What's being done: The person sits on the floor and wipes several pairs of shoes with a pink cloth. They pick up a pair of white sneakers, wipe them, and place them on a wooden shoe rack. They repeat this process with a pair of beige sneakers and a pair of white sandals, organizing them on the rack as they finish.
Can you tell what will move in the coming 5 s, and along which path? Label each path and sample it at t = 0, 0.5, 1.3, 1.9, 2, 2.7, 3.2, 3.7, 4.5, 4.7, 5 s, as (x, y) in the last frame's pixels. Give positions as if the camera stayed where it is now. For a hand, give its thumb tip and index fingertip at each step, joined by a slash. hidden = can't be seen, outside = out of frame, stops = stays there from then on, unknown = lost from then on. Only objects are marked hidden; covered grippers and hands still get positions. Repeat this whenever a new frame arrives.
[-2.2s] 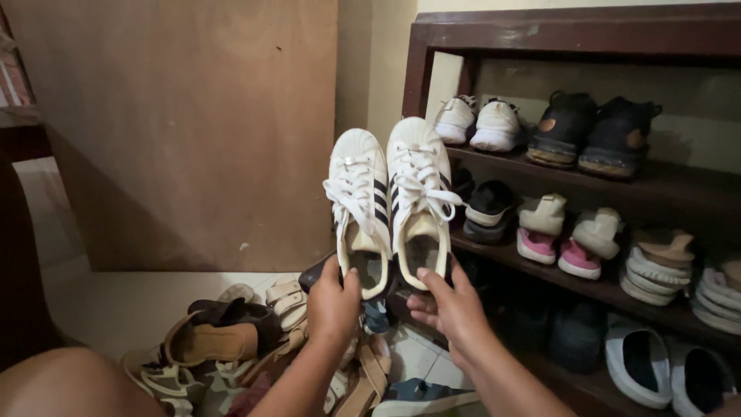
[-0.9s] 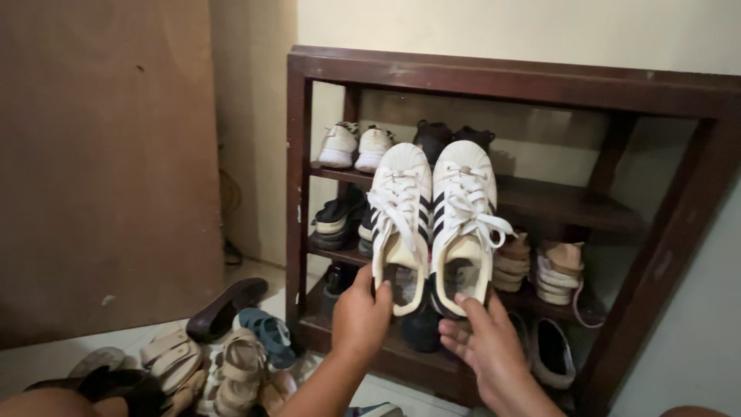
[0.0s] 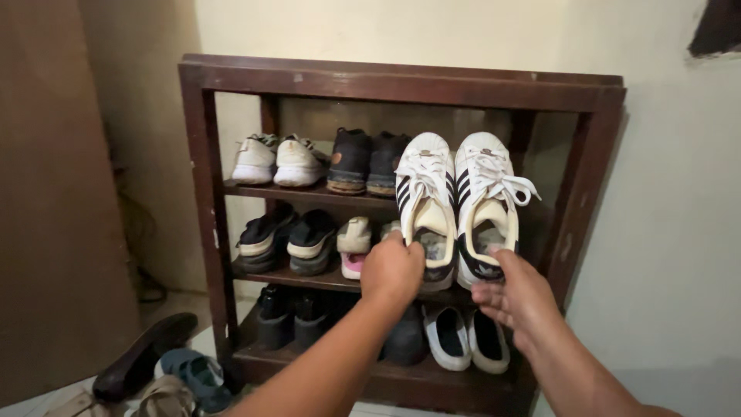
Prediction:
white sneaker with black stripes: (426, 206) (446, 200) (452, 180) (448, 174) (447, 173) (447, 171) (447, 171) (454, 173) (444, 170) stops
white sneaker with black stripes: (486, 206) (502, 203) (501, 181) (493, 175) (492, 174) (488, 175) (490, 171) (495, 170) (489, 169) stops
left hand: (412, 243)/(403, 246) (443, 205)/(435, 218) (479, 180)/(439, 188) (469, 181)/(432, 185) (468, 180)/(430, 181) (464, 179)/(429, 173) (466, 177)/(423, 171) (439, 168)/(412, 164) (431, 181)/(413, 165) (414, 181)/(399, 165) (376, 184)/(359, 167)
right hand: (495, 252)/(486, 263) (519, 204)/(508, 233) (502, 181)/(512, 198) (495, 175)/(504, 195) (494, 173)/(502, 191) (490, 175)/(499, 192) (463, 192)/(522, 167) (460, 191)/(529, 165) (462, 202)/(515, 172) (462, 205)/(509, 177) (426, 203)/(433, 180)

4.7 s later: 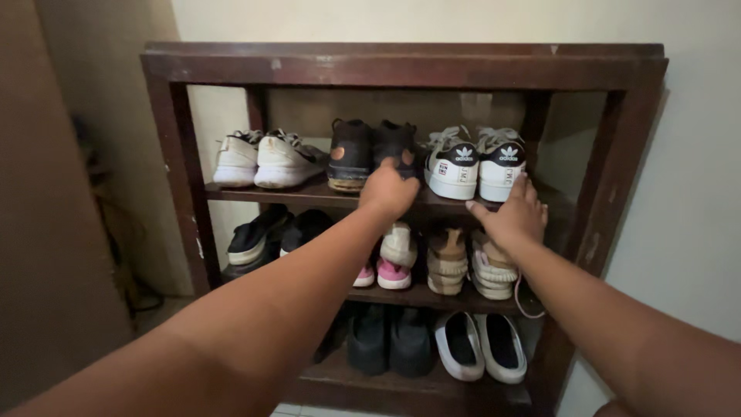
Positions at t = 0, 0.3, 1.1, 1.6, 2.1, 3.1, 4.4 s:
left hand: (413, 181)/(395, 162) (369, 185)/(349, 166) (309, 174)/(323, 179) (218, 172)/(270, 183) (112, 213)/(194, 208) outside/(17, 415) outside
right hand: (469, 205)/(526, 171) (427, 206)/(436, 178) (353, 230)/(374, 194) (371, 165)/(349, 181) (343, 196)/(288, 197) (220, 331)/(180, 347) outside

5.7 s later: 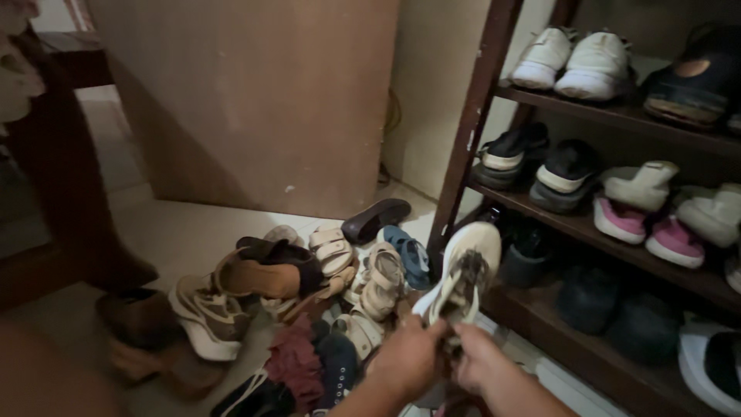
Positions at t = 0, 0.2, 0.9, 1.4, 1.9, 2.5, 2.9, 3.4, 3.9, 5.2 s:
beige and brown sneaker with white sole: (461, 281) (472, 299) (453, 336) (448, 330) (442, 329) (447, 335) (437, 337) (432, 371) stops
beige and brown sneaker with white sole: (208, 315) (208, 315) (208, 315) (208, 315) (200, 320) (248, 296) (311, 255) (396, 255) (414, 276) (421, 266)
pink cloth: (296, 363) (296, 363) (296, 363) (296, 363) (296, 363) (296, 363) (296, 363) (296, 363) (296, 363) (317, 334)
left hand: (443, 358)/(444, 331) (457, 390)/(462, 353) (394, 347)/(382, 328) (287, 299)/(274, 294) (242, 336)/(230, 328) (257, 266)/(246, 284) (322, 236)/(307, 231) (399, 263)/(385, 249) (434, 266)/(413, 242) (317, 304)/(312, 311)
right hand: (454, 322)/(444, 329) (466, 347)/(457, 355) (458, 351)/(458, 366) (463, 355)/(460, 369) (463, 352)/(463, 366) (463, 354)/(460, 367) (455, 342)/(454, 347) (444, 300)/(452, 283) (411, 305)/(417, 236) (461, 269)/(455, 251)

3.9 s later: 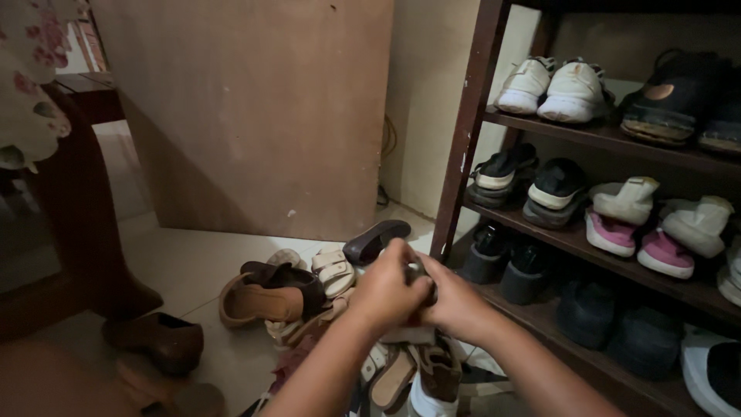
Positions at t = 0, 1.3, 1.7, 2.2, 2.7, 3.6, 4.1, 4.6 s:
beige and brown sneaker with white sole: (410, 290) (416, 280) (425, 272) (445, 280) (442, 292) (463, 292) (457, 288) (480, 281)
pink cloth: (296, 359) (320, 351) (362, 246) (443, 259) (397, 259) (431, 260) (422, 252) (474, 251)
left hand: (428, 279)/(409, 257) (320, 323)/(315, 330) (371, 238)/(361, 230) (460, 268)/(467, 256) (412, 272)/(424, 267) (449, 271)/(443, 263) (434, 253)/(434, 250) (483, 263)/(479, 247)
right hand: (409, 317)/(413, 253) (454, 282)/(449, 266) (459, 283)/(462, 260) (485, 301)/(476, 269) (470, 307)/(471, 283) (475, 287)/(476, 270) (469, 300)/(453, 263) (480, 276)/(474, 251)

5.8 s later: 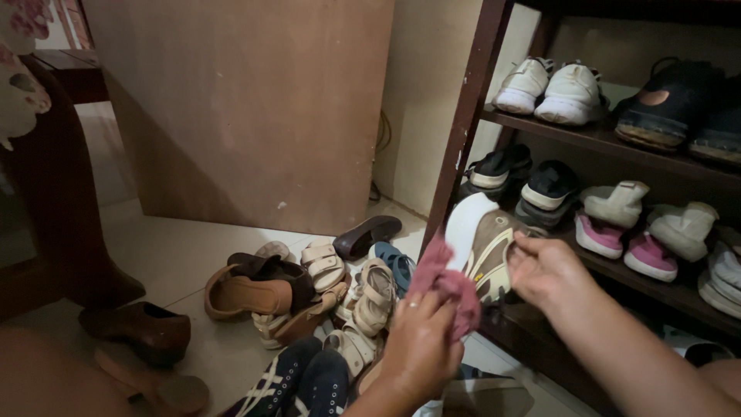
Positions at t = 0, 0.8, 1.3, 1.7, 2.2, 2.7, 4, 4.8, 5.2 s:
beige and brown sneaker with white sole: (479, 249) (476, 234) (451, 238) (445, 246) (444, 261) (468, 246) (441, 280) (433, 261) (471, 233)
pink cloth: (446, 290) (407, 290) (367, 251) (354, 251) (345, 249) (426, 234) (450, 251) (437, 256) (456, 279)
left hand: (453, 337)/(454, 305) (436, 291)/(412, 264) (388, 260)/(381, 242) (377, 258)/(352, 237) (368, 261)/(357, 246) (446, 256)/(454, 238) (451, 261)/(457, 253) (453, 293)/(453, 273) (461, 299)/(469, 286)
right hand: (518, 234)/(513, 231) (531, 208)/(518, 207) (474, 265)/(471, 255) (448, 260)/(451, 274) (414, 297)/(424, 297) (440, 290)/(440, 282) (486, 256)/(465, 257) (475, 265)/(463, 261) (511, 239)/(500, 235)

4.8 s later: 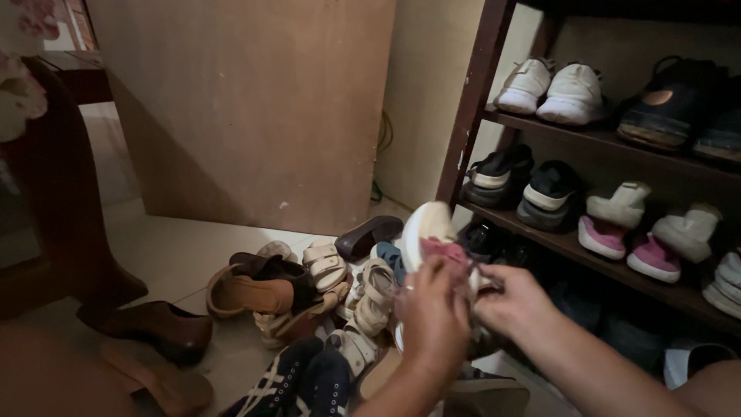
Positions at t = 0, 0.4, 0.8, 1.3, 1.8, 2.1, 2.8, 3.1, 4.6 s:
beige and brown sneaker with white sole: (425, 364) (425, 364) (425, 364) (425, 364) (425, 364) (425, 364) (420, 360) (420, 340) (386, 274)
beige and brown sneaker with white sole: (440, 261) (478, 232) (455, 247) (458, 248) (420, 245) (343, 270) (337, 336) (338, 359) (338, 359)
pink cloth: (445, 255) (464, 277) (429, 250) (444, 302) (390, 294) (371, 323) (336, 375) (357, 293) (357, 260)
left hand: (461, 292)/(460, 272) (469, 297)/(476, 285) (452, 273)/(439, 251) (465, 327)/(446, 302) (405, 303)/(386, 287) (343, 313)/(325, 312) (327, 330)/(310, 339) (344, 248)/(354, 257) (356, 250)/(361, 250)
right hand: (482, 265)/(470, 261) (518, 239)/(507, 235) (487, 256)/(479, 252) (497, 250)/(490, 245) (439, 269)/(428, 263) (396, 303)/(383, 308) (437, 391)/(440, 354) (445, 347)/(441, 334) (425, 300)/(420, 277)

